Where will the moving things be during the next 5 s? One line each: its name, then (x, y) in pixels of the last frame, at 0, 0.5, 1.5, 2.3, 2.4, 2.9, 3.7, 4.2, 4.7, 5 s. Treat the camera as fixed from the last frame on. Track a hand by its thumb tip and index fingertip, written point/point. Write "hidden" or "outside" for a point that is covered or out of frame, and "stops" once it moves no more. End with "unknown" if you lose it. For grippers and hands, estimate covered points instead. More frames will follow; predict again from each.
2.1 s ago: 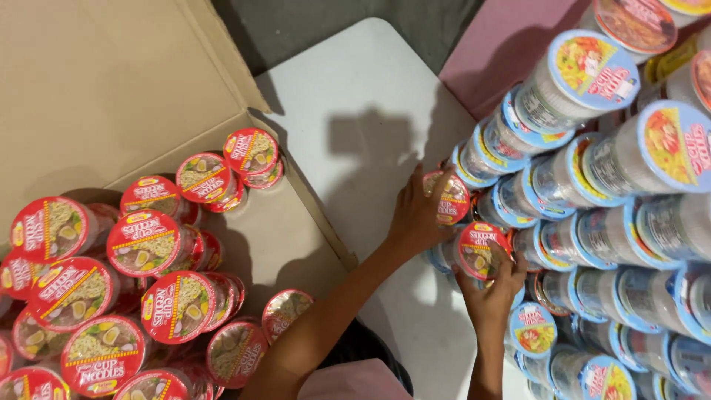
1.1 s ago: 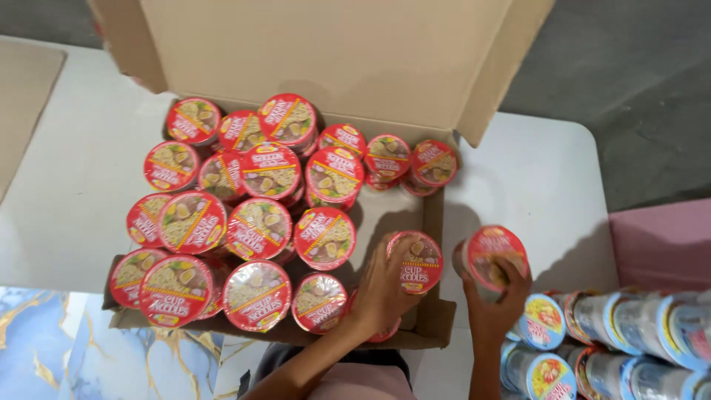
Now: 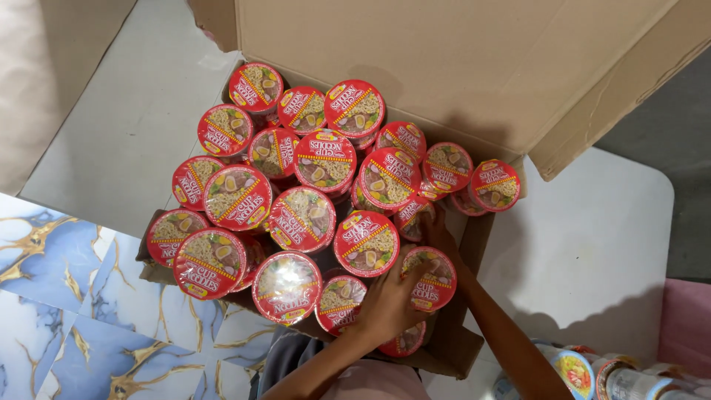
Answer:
red Cup Noodles cup: (428, 278) (432, 279) (441, 287) (430, 321) (431, 321) (433, 325) (442, 330) stops
red Cup Noodles cup: (354, 108) (354, 108) (354, 108) (354, 108) (354, 108) (354, 108) (354, 108) (367, 114) (376, 97) (456, 112)
left hand: (429, 318)/(433, 262) (427, 315)/(438, 264) (433, 337)/(427, 279) (424, 332)/(433, 282) (424, 331)/(432, 282) (428, 331)/(432, 282) (397, 317)/(401, 271) (344, 114)/(342, 85) (347, 95)/(343, 88) (420, 116)/(415, 93)
right hand: (414, 237)/(422, 210) (423, 230)/(427, 210) (445, 287)/(429, 264) (427, 312)/(415, 293) (427, 312)/(416, 292) (429, 333)/(418, 311) (438, 249)/(437, 221) (385, 141)/(402, 109) (399, 107)/(405, 91) (471, 116)/(489, 98)

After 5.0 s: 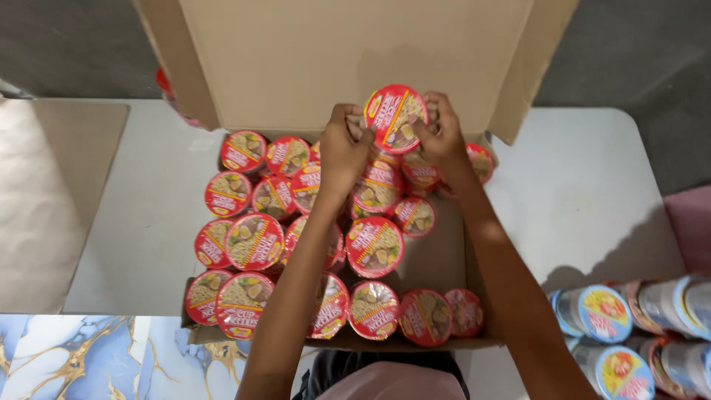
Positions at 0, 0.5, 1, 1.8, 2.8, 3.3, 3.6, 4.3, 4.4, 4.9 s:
red Cup Noodles cup: (396, 118) (491, 212) (445, 267) (432, 269) (413, 275) (424, 269) stops
red Cup Noodles cup: (375, 187) (375, 187) (375, 187) (375, 187) (375, 187) (375, 187) (388, 192) (445, 197) (471, 205) (489, 268)
left hand: (370, 130)/(360, 114) (470, 229)/(464, 222) (449, 310)/(447, 295) (419, 318)/(415, 289) (419, 325)/(416, 295) (402, 277)/(400, 249) (364, 209)/(374, 168) (422, 214)/(439, 167) (441, 223)/(465, 175) (464, 287)/(466, 247)
right hand: (411, 118)/(420, 101) (493, 201)/(492, 183) (446, 258)/(449, 245) (432, 269)/(431, 253) (414, 275)/(417, 257) (426, 231)/(425, 215) (417, 204)/(416, 178) (461, 209)/(467, 184) (480, 213)/(492, 189) (485, 272)/(485, 245)

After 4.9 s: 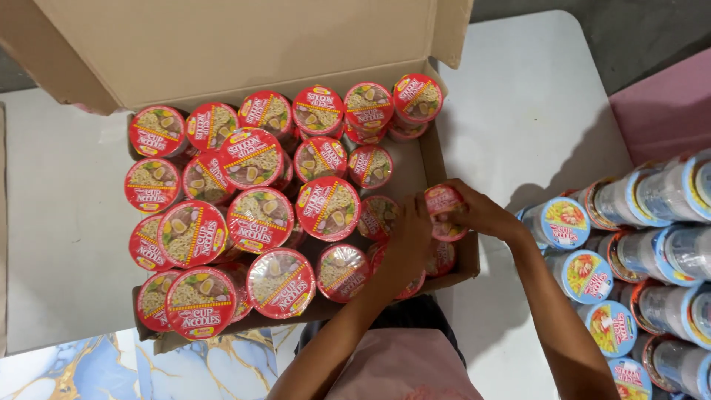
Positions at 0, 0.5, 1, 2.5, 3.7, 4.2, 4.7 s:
red Cup Noodles cup: (444, 211) (440, 235) (439, 249) (456, 267) stops
red Cup Noodles cup: (251, 158) (251, 158) (251, 158) (266, 170) (448, 174) (430, 212) (432, 217)
left hand: (423, 234)/(420, 193) (420, 259)/(408, 228) (421, 262)/(407, 229) (247, 180)/(232, 163) (433, 200)/(421, 169) (403, 230)/(401, 209) (403, 222)/(394, 215)
right hand: (441, 215)/(439, 187) (432, 233)/(416, 201) (436, 257)/(411, 242) (318, 157)/(308, 139) (448, 182)/(448, 146) (433, 213)/(418, 189) (437, 217)/(416, 202)

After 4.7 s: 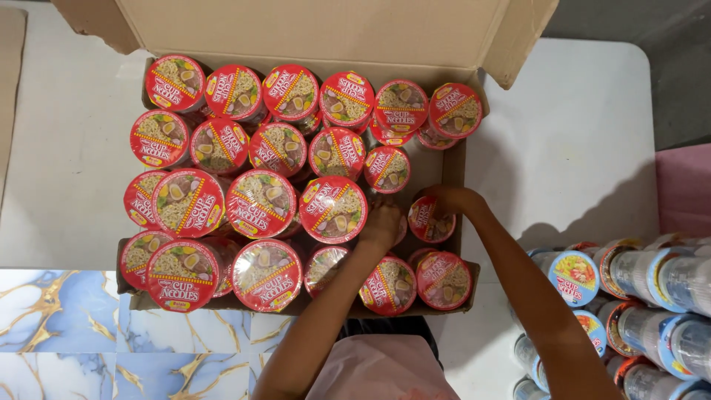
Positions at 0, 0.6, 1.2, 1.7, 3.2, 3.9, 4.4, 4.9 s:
red Cup Noodles cup: (333, 209) (333, 209) (333, 209) (327, 222) (454, 166) (437, 165) (434, 172) (438, 185)
left hand: (400, 219)/(393, 210) (397, 224)/(393, 220) (403, 241)/(405, 217) (323, 273)/(317, 233) (427, 194)/(414, 175) (418, 196)/(411, 167) (427, 214)/(417, 184) (326, 261)/(321, 218)
right hand: (436, 221)/(418, 200) (434, 229)/(415, 204) (424, 223)/(416, 193) (372, 208)/(366, 187) (464, 164)/(471, 156) (429, 185)/(429, 159) (431, 187)/(428, 161) (380, 220)/(375, 181)

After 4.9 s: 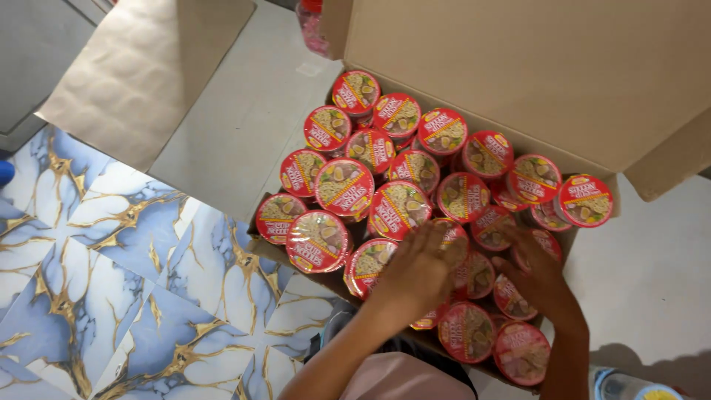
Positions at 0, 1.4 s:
red Cup Noodles cup: (344, 187) (510, 225)
left hand: (446, 275)/(459, 237) (508, 232)/(503, 180)
right hand: (495, 262)/(504, 226) (516, 226)/(555, 207)

